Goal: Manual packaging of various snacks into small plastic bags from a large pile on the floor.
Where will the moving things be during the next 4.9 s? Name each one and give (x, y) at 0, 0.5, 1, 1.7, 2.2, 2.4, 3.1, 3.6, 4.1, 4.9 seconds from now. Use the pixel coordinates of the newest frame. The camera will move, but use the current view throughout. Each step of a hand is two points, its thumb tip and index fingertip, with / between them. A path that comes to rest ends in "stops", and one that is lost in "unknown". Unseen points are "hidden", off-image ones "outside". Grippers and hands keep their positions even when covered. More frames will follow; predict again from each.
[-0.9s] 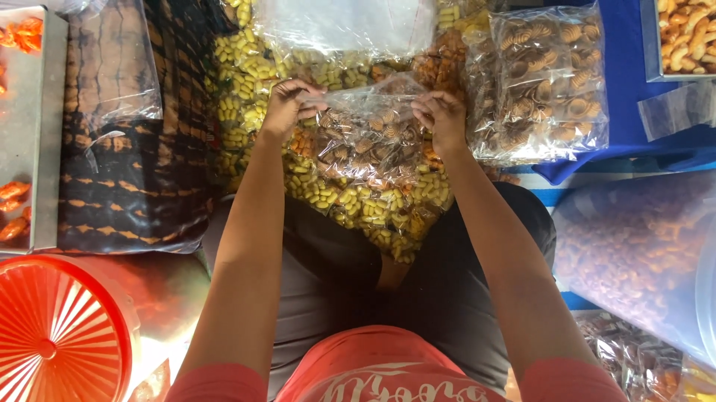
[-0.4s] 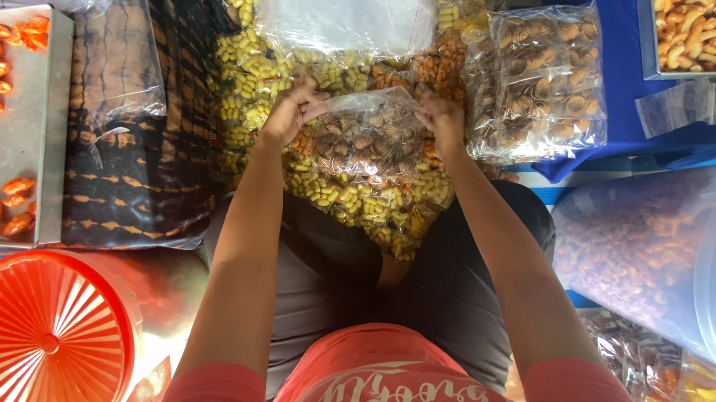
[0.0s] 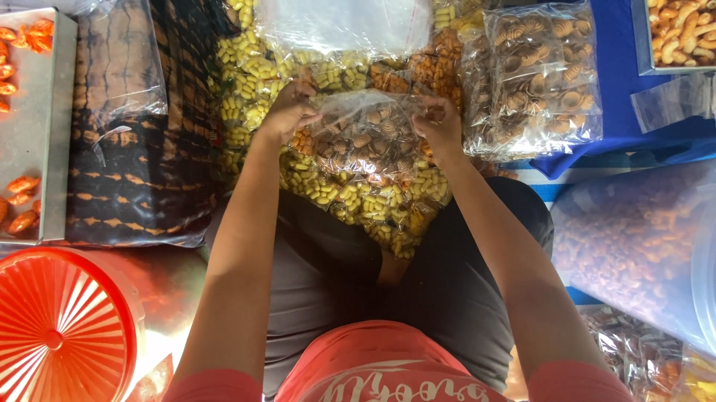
clear plastic bag of brown spiral snacks: (367, 136) (365, 137) (368, 136) (368, 124) (377, 125) (374, 121) (388, 211) (404, 214) (631, 85) (563, 70)
left hand: (315, 112)/(312, 90) (311, 119)/(317, 120) (311, 140)/(326, 119) (315, 137)/(316, 115) (347, 116)/(329, 124) (344, 123)/(329, 120) (357, 217)/(333, 208) (373, 200)/(348, 169) unknown
right hand: (413, 116)/(423, 102) (426, 128)/(424, 118) (413, 138)/(391, 130) (417, 135)/(417, 121) (412, 105)/(420, 110) (395, 112)/(426, 102) (425, 235)/(438, 193) (446, 228)/(456, 206) (660, 122)/(622, 83) (583, 91)/(570, 90)

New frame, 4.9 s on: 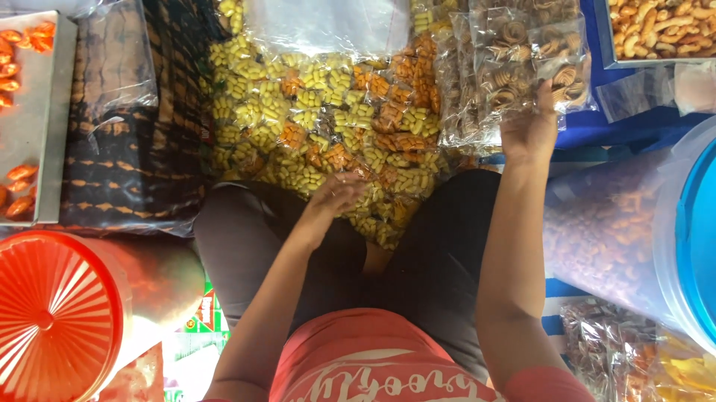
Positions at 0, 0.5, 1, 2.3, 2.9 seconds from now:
left hand: (352, 186)/(358, 176) (429, 93)/(423, 91) (470, 54)/(467, 60) (357, 236)/(349, 189) (342, 201)/(350, 143)
right hand: (549, 81)/(539, 82) (598, 23)/(602, 34) (567, 33)/(561, 39) (384, 222)/(383, 186) (388, 197)/(391, 146)

